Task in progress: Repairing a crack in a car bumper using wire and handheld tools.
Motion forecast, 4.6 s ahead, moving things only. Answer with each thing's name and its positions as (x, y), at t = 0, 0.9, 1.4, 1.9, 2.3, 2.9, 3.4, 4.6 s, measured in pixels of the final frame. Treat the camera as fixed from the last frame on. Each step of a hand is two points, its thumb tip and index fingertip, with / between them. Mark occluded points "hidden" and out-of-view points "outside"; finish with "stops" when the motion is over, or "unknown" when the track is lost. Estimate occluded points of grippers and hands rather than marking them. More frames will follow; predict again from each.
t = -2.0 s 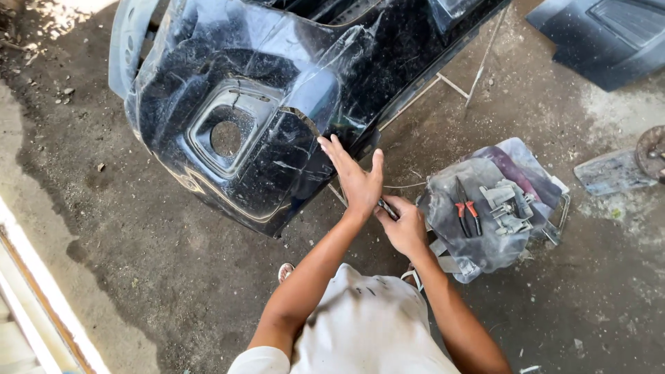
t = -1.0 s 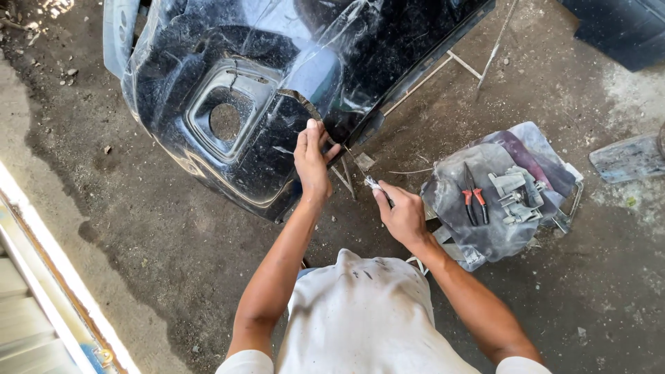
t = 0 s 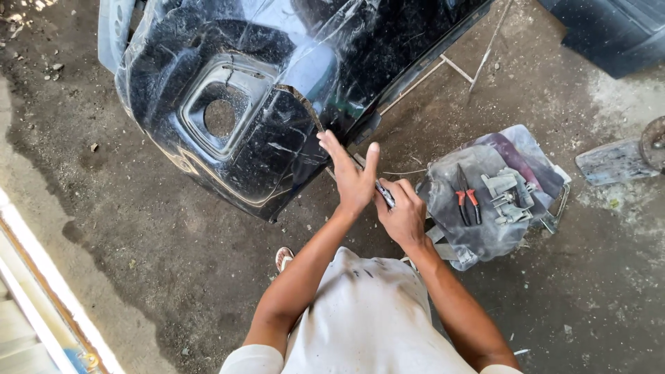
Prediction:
thin-shafted screwdriver with silver handle: (380, 189) (379, 182) (377, 176) (378, 178) (377, 176) (377, 180) (372, 182) (373, 184)
left hand: (373, 146)/(325, 131) (322, 127)/(328, 136) (312, 129)/(322, 135) (304, 126)/(320, 134) (308, 124)/(322, 136) (309, 124)/(323, 135) (316, 119)/(326, 136) (310, 120)/(324, 130)
right hand: (376, 192)/(382, 180) (379, 191)/(383, 177) (378, 189)/(383, 175) (383, 192)/(381, 178) (377, 187)/(380, 173) (378, 192)/(378, 175) (380, 176)/(371, 183) (380, 187)/(375, 184)

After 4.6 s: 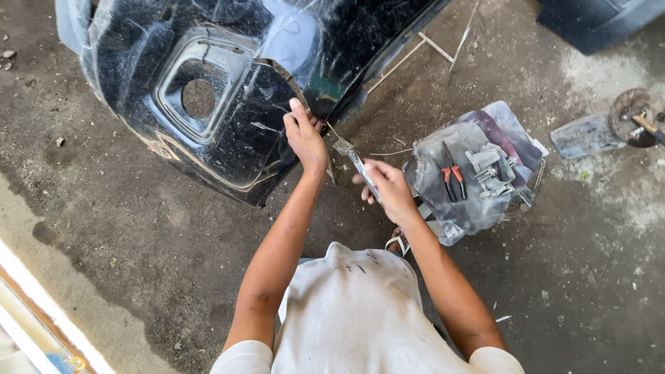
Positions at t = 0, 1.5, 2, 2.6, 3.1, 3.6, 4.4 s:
thin-shafted screwdriver with silver handle: (361, 167) (372, 162) (362, 153) (358, 167) (394, 184) (406, 214) (376, 171)
left hand: (293, 104)/(308, 116) (287, 105)/(304, 112) (293, 101)/(307, 105) (322, 109)/(308, 115) (322, 111)/(307, 116) (322, 113)/(313, 116) (319, 105)/(310, 119)
right hand: (368, 170)/(362, 167) (376, 174)/(379, 163) (369, 163)/(373, 148) (359, 159)/(343, 172) (407, 195)/(401, 179) (407, 221)/(410, 206) (378, 176)/(377, 162)

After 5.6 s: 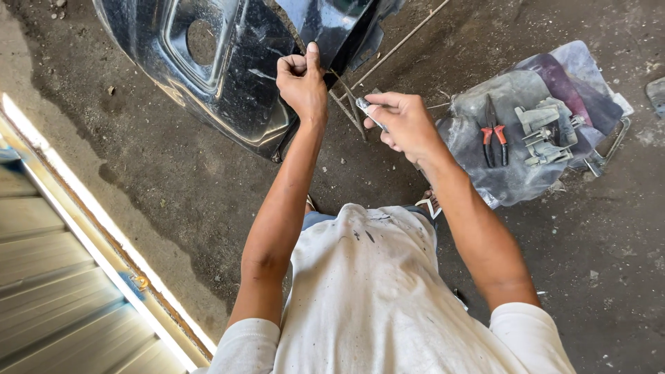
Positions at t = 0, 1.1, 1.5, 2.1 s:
thin-shafted screwdriver with silver handle: (368, 109) (365, 107) (357, 115) (361, 122)
right hand: (370, 110)/(365, 97) (361, 107)/(357, 97) (359, 116)/(353, 115) (369, 125)/(358, 119)

